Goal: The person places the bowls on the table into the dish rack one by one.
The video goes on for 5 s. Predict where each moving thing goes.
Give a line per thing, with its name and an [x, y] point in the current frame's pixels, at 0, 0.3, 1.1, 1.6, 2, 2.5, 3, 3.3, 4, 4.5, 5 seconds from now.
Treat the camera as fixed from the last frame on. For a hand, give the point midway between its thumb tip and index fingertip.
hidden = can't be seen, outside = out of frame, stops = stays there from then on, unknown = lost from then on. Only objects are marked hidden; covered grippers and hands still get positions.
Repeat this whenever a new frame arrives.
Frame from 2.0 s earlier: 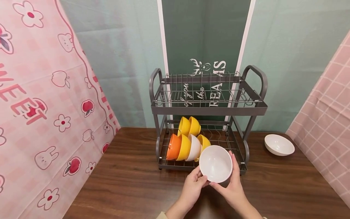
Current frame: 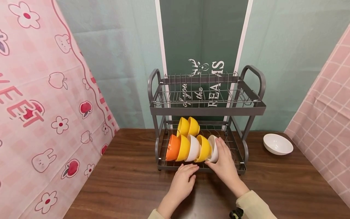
right hand: [215, 152] [213, 151] [214, 152] [214, 152] [214, 152] [218, 153] [275, 149] [282, 149] [276, 152] [279, 154] [280, 155]

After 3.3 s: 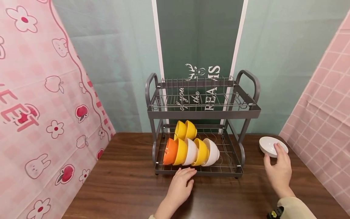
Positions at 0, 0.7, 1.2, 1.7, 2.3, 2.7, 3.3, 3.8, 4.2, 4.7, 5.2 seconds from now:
white bowl: [273, 147] [273, 147] [274, 146] [273, 146] [273, 139] [269, 138] [265, 143] [258, 146] [249, 148] [225, 158] [211, 166]
right hand: [277, 151] [272, 154] [274, 156] [275, 157] [274, 151] [272, 151] [269, 161] [263, 165] [254, 168] [233, 178] [221, 186]

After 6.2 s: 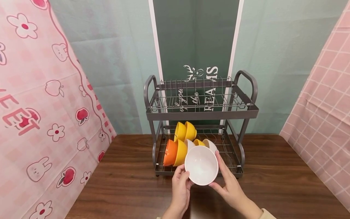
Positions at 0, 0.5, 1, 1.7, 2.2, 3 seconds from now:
white bowl: [201, 165] [202, 164] [203, 163] [230, 148] [224, 152] [219, 153]
left hand: [194, 170] [197, 169] [198, 167] [202, 179] [202, 180] [204, 183]
right hand: [217, 171] [213, 170] [212, 171] [234, 153] [226, 156] [220, 156]

